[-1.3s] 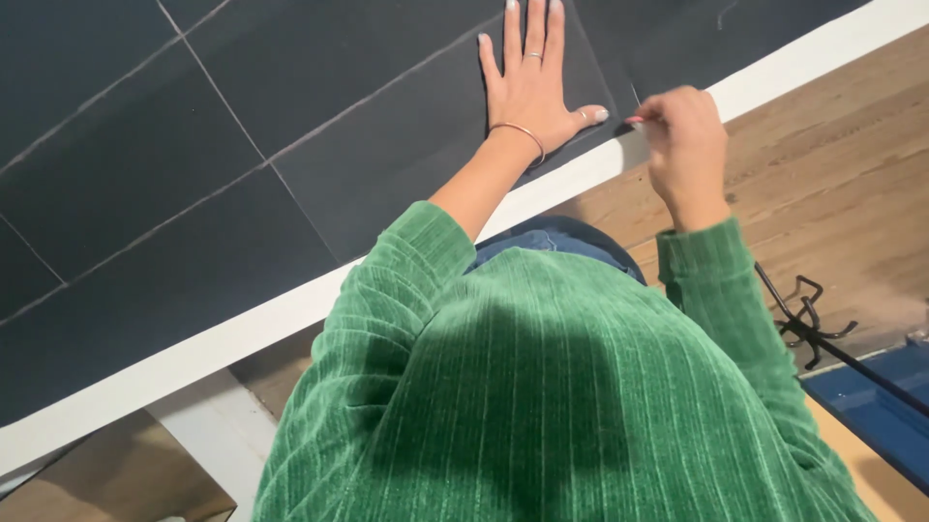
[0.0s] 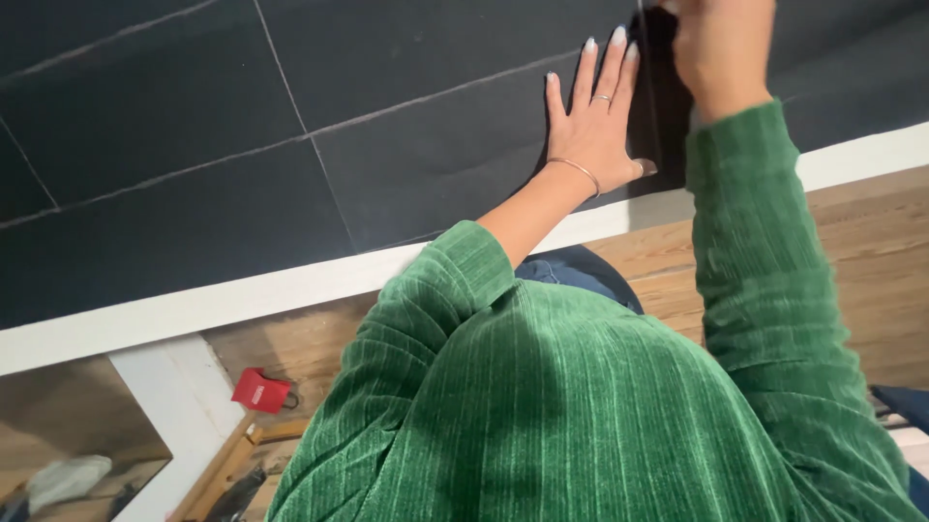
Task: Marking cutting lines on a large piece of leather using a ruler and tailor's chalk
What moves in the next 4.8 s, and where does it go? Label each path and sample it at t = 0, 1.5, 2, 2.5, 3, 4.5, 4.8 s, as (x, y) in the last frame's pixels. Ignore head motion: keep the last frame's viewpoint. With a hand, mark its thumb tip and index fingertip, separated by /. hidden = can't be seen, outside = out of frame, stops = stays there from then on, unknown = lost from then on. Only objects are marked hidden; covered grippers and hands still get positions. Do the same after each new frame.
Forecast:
red tailor's chalk: hidden (674, 177) (596, 196) (622, 184) (619, 179) (627, 175) (623, 190)
left hand: (653, 172)/(631, 50) (599, 189)/(650, 169) (587, 168)/(650, 166) (535, 166)/(590, 175) (535, 179)/(583, 175) (548, 187)/(586, 164) (549, 184)/(589, 161)

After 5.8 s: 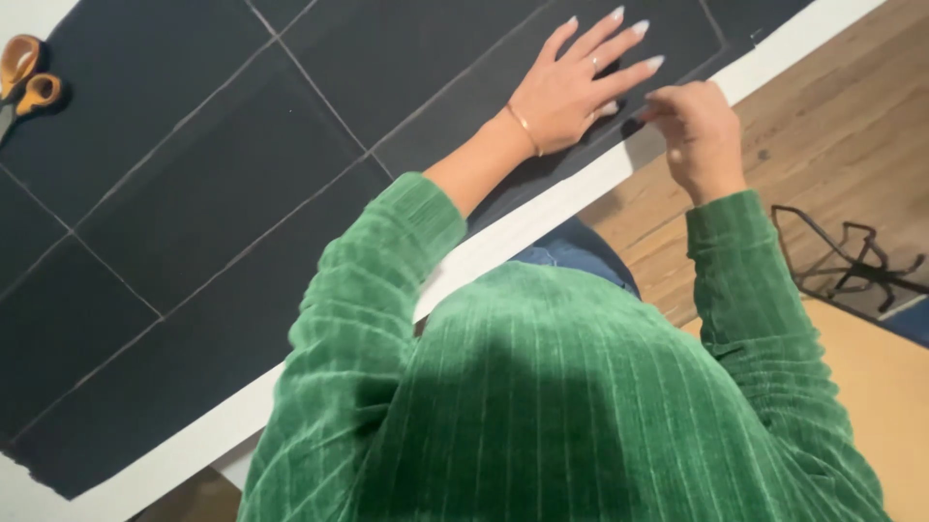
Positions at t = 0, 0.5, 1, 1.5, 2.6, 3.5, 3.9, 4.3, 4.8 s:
red tailor's chalk: (644, 115) (570, 161) hidden hidden (586, 230) (470, 275) (393, 269) (387, 304) (370, 283)
left hand: (607, 105)/(651, 64) (522, 160)/(565, 139) (521, 158)/(567, 138) (484, 200)/(513, 180) (486, 235)/(499, 214) (525, 278)/(484, 269) (461, 253)/(418, 251) (439, 262)/(404, 265) (438, 264)/(396, 271)
right hand: (655, 106)/(648, 111) (588, 139)/(572, 153) (536, 183)/(525, 192) (541, 182)/(526, 192) (596, 234)/(594, 233) (470, 269)/(469, 273) (384, 266)/(387, 268) (374, 303)/(381, 305) (366, 280)/(363, 285)

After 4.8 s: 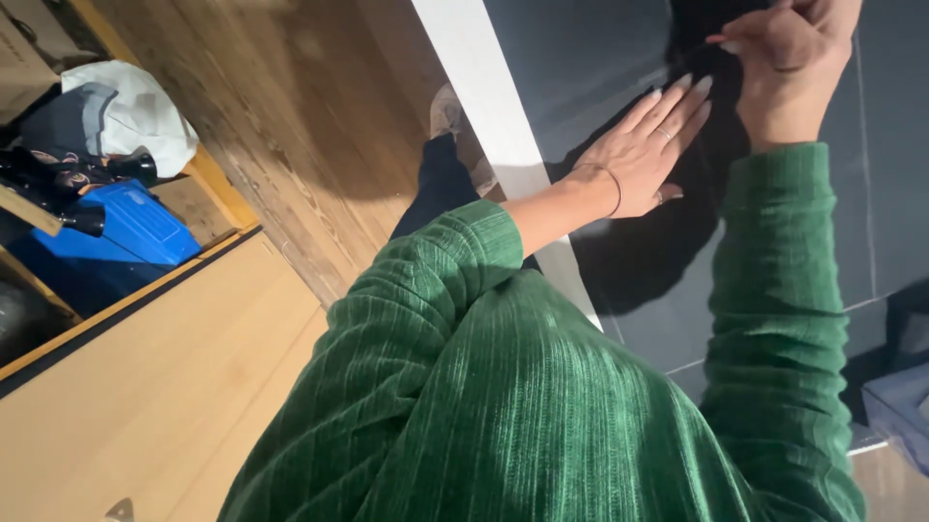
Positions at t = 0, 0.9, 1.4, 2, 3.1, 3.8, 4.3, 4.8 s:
red tailor's chalk: (716, 39) (699, 56) (627, 88) (579, 113) (649, 318) (638, 266) (678, 199) (678, 199)
black rectangular template piece: (711, 218) (711, 218) (711, 218) (711, 218) (711, 218) (668, 255) outside outside
left hand: (683, 192)/(705, 104) (681, 195)/(705, 108) (683, 194)/(687, 129) (689, 190)/(695, 125) (600, 140)/(603, 84) (603, 123)/(610, 83) outside outside
right hand: (719, 28)/(731, 24) (703, 17)/(714, 34) (649, 60)/(630, 73) (582, 90)/(582, 103) (653, 329)/(656, 324) (642, 276)/(643, 275) (655, 231)/(656, 237) (521, 69)/(575, 79)

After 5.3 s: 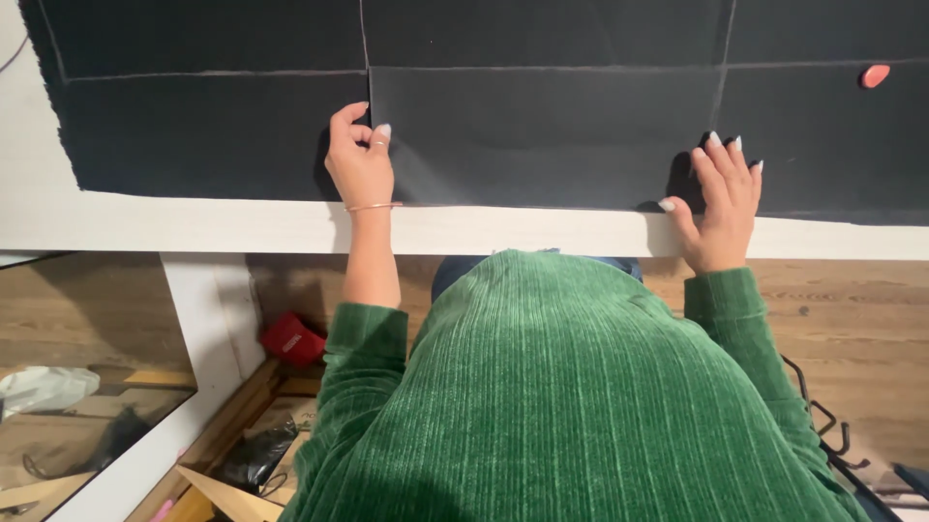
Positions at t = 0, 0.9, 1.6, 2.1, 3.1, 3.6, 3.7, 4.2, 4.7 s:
left hand: (380, 132)/(364, 111) (383, 136)/(362, 116) (352, 142)/(320, 101) (380, 186)/(369, 130) (301, 191)/(266, 166) (308, 187)/(301, 166) (307, 186)/(289, 163) (310, 185)/(300, 162) (312, 185)/(298, 161)
right hand: (667, 198)/(695, 153) (675, 175)/(688, 139) (675, 174)/(692, 138) (716, 166)/(701, 139) (729, 192)/(757, 169) (733, 193)/(752, 163) (744, 196)/(772, 159) (744, 195)/(757, 158) (745, 195)/(759, 159)

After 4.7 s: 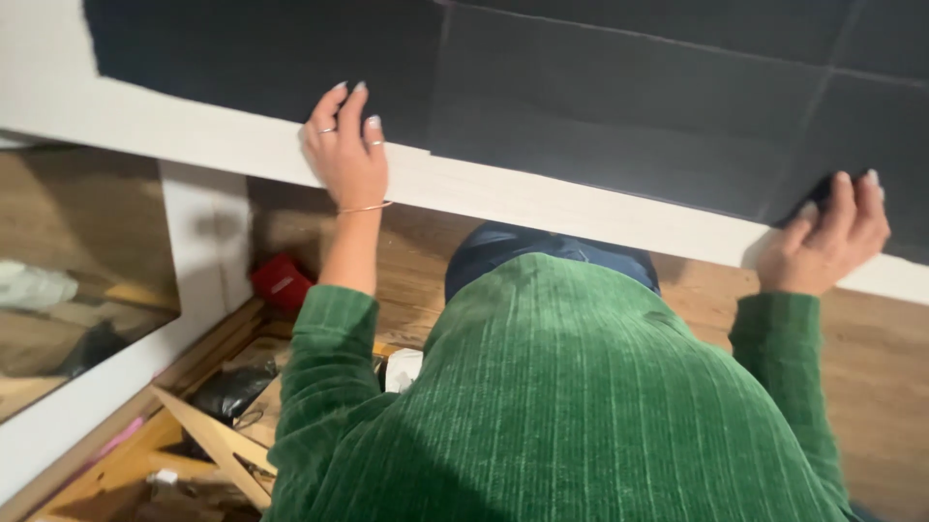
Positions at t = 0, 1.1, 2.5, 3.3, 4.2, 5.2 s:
black rectangular template piece: (621, 110) (621, 110) (602, 118) (256, 52) (260, 48) (264, 47)
left hand: (369, 119)/(361, 90) (368, 119)/(363, 91) (472, 111)/(469, 105) (157, 87)/(90, 34) (89, 76)/(71, 42) (111, 74)/(96, 48)
right hand: (813, 211)/(840, 176) (814, 209)/(837, 176) (691, 182)/(754, 153) (337, 107)/(389, 56) (405, 98)/(420, 111) (422, 101)/(425, 67)

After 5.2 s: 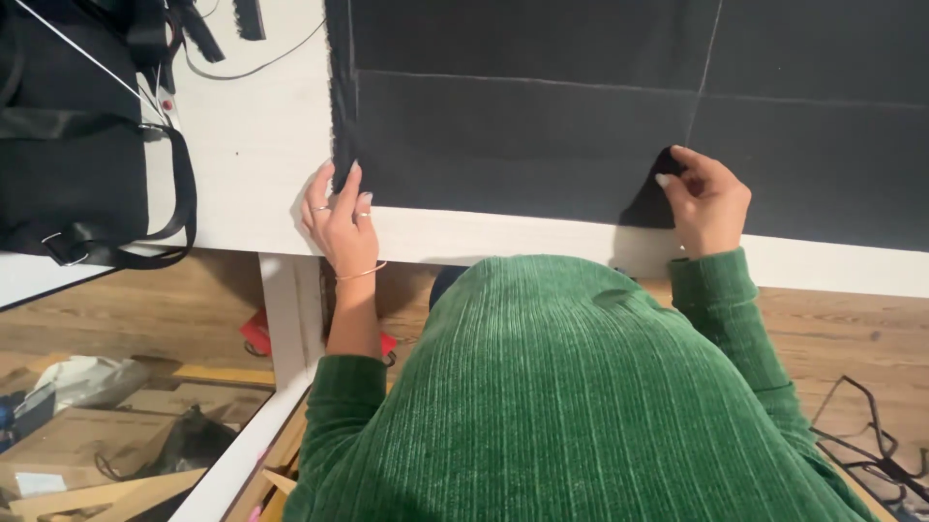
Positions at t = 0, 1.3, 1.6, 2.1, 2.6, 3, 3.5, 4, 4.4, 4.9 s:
black rectangular template piece: (520, 149) (526, 144) (550, 153) (765, 178) (891, 172) (788, 169) (837, 160) (820, 138) (918, 136) outside
left hand: (367, 191)/(358, 169) (390, 225)/(381, 199) (404, 169)/(376, 137) (606, 175)/(586, 121) (733, 172)/(718, 121) (649, 178)/(650, 167) (693, 149)/(697, 135) (673, 126)/(677, 130) (766, 137)/(766, 115) outside
right hand: (664, 180)/(675, 150) (682, 167)/(713, 138) (680, 173)/(706, 190) (888, 208)/(905, 212) outside outside outside outside outside outside

